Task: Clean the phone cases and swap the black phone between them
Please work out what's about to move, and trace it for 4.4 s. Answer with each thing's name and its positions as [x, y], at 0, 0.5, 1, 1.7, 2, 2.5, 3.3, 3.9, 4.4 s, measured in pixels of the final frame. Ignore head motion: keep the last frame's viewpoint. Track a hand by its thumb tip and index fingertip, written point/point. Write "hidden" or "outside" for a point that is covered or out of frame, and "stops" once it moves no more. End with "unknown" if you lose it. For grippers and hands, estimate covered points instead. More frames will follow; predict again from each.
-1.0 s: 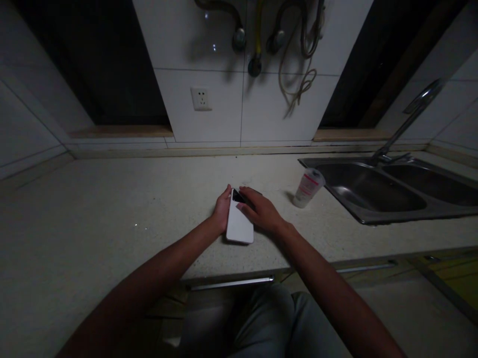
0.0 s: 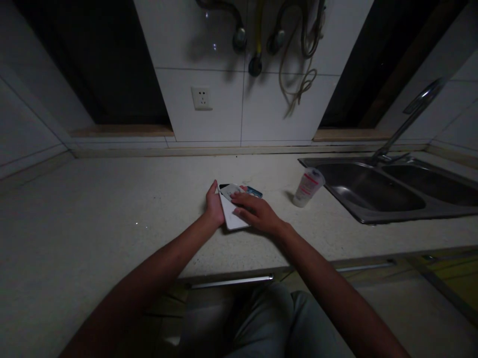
smartphone with white back and black screen: [233, 207] [230, 203] [226, 200] [223, 198] [223, 198] [231, 200] [238, 202] [238, 192] [232, 205]
white cleaning wipe: [230, 192] [230, 210] [228, 206] [233, 203] [234, 203] [247, 196] [253, 229] [254, 209] hidden
left hand: [219, 182]/[242, 182] [218, 183]/[237, 184] [212, 182]/[231, 182] [209, 181]/[228, 180] [207, 180]/[223, 179] [216, 180]/[226, 181] [234, 178]/[232, 186] [234, 184]/[230, 187] [235, 191]/[234, 195]
right hand: [236, 212]/[229, 203] [237, 220]/[237, 221] [236, 224]/[232, 216] [238, 217]/[236, 213] [239, 213]/[237, 212] [252, 190]/[251, 187] [241, 203]/[240, 206] [255, 188]/[252, 191] [269, 187]/[268, 184]

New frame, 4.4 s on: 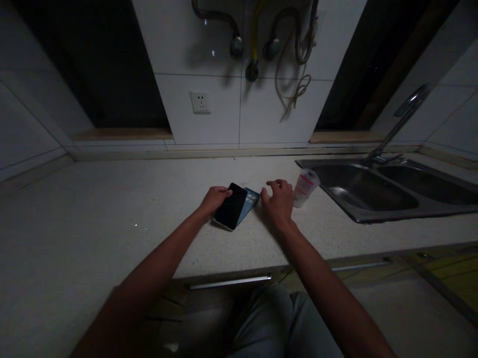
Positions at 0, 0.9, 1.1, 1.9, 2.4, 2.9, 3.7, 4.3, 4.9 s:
smartphone with white back and black screen: [231, 206] [233, 207] [235, 207] [239, 209] [239, 210] [240, 209] [237, 202] [235, 197] [237, 195]
teal phone case: [247, 203] [247, 203] [246, 212] [245, 221] [240, 218] [240, 216] [238, 208] [237, 202] [238, 200]
left hand: [233, 193]/[232, 196] [234, 195]/[232, 197] [234, 194]/[231, 196] [235, 195]/[234, 189] [235, 198]/[235, 191] [243, 206]/[238, 196] [239, 195]/[225, 186] [237, 189]/[229, 188] [226, 185]/[228, 188]
right hand: [266, 188]/[265, 185] [249, 200]/[252, 197] [250, 201]/[251, 197] [250, 200]/[250, 199] [253, 200]/[249, 200] [251, 200]/[249, 200] [244, 200]/[246, 191] [238, 214]/[239, 200] [242, 202]/[243, 203]

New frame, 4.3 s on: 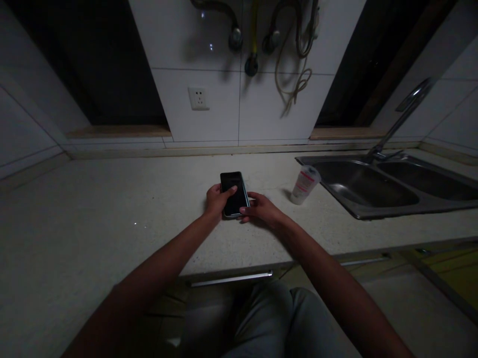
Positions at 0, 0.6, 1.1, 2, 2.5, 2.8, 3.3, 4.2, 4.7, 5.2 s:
smartphone with white back and black screen: [235, 195] [237, 193] [240, 197] [242, 197] [247, 192] [242, 197] [237, 207] [238, 208] [242, 206] [240, 205]
teal phone case: [237, 200] [238, 198] [240, 202] [243, 202] [248, 197] [242, 202] [238, 212] [238, 213] [243, 210] [242, 208]
left hand: [237, 187]/[229, 185] [226, 183]/[228, 185] [233, 189]/[232, 189] [237, 185]/[236, 189] [247, 205]/[246, 206] [240, 188]/[236, 198] [234, 195]/[228, 201] [227, 191]/[224, 199] [235, 195]/[230, 196] [237, 194]/[229, 189]
right hand: [238, 211]/[239, 197] [242, 200]/[243, 200] [242, 196]/[245, 201] [246, 193]/[248, 196] [252, 189]/[253, 192] [247, 194]/[249, 197] [242, 203]/[242, 206] [260, 192]/[257, 193] [247, 199]/[247, 200] [245, 198]/[248, 203]

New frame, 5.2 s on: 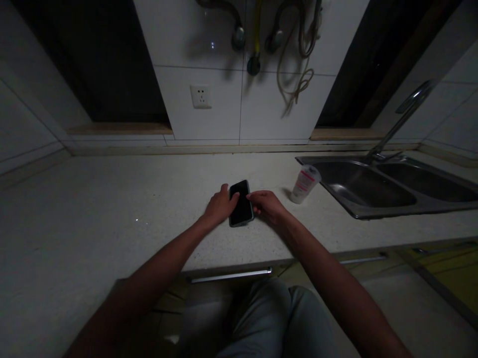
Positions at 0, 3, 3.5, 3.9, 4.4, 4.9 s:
smartphone with white back and black screen: [240, 203] [230, 194] [230, 195] [237, 186] stops
teal phone case: [242, 206] [232, 197] [234, 195] [244, 186] [241, 184] [239, 185]
right hand: [246, 196]/[248, 201] [240, 196]/[241, 206] [240, 199]/[243, 205] [244, 198]/[247, 199] [244, 198]/[240, 194] [243, 204]/[234, 187]

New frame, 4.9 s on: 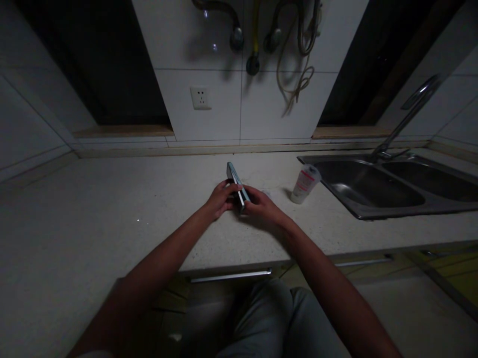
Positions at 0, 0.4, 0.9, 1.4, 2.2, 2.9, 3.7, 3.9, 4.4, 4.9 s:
smartphone with white back and black screen: [235, 187] [236, 187] [234, 186] [234, 192] [231, 202] [232, 199] [220, 193] [218, 192] [214, 194] [209, 201]
teal phone case: [238, 185] [241, 186] [239, 183] [239, 186] [229, 192] [250, 185] [245, 195] [241, 203] [241, 205] [242, 207]
left hand: [243, 188]/[238, 183] [243, 192]/[239, 185] [239, 189]/[237, 187] [237, 192]/[236, 189] [229, 202]/[235, 194] [223, 206]/[238, 195] unknown
right hand: [242, 204]/[234, 187] [243, 207]/[233, 189] [243, 200]/[238, 190] [243, 208]/[233, 193] [242, 210]/[233, 197] [259, 192]/[253, 191] [254, 196]/[255, 192] [252, 201]/[250, 197] [250, 206]/[249, 199] [260, 195]/[262, 195]

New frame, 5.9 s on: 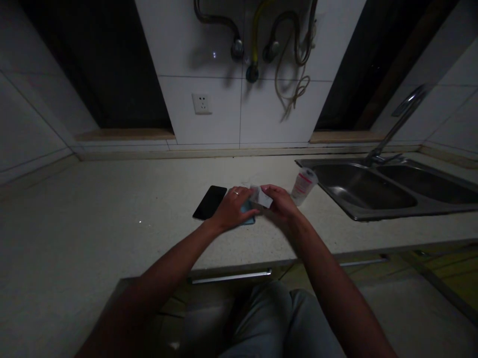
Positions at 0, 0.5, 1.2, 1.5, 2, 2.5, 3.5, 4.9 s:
white cleaning wipe: [261, 197] [262, 203] [258, 201] [255, 194] [255, 195] [254, 200] [260, 205] [245, 200]
left hand: [259, 211]/[258, 192] [258, 214]/[261, 200] [249, 197]/[254, 195] [256, 203]/[252, 188] [252, 196]/[250, 198] [243, 189]/[243, 192] [253, 201]/[251, 202] [240, 189]/[246, 190]

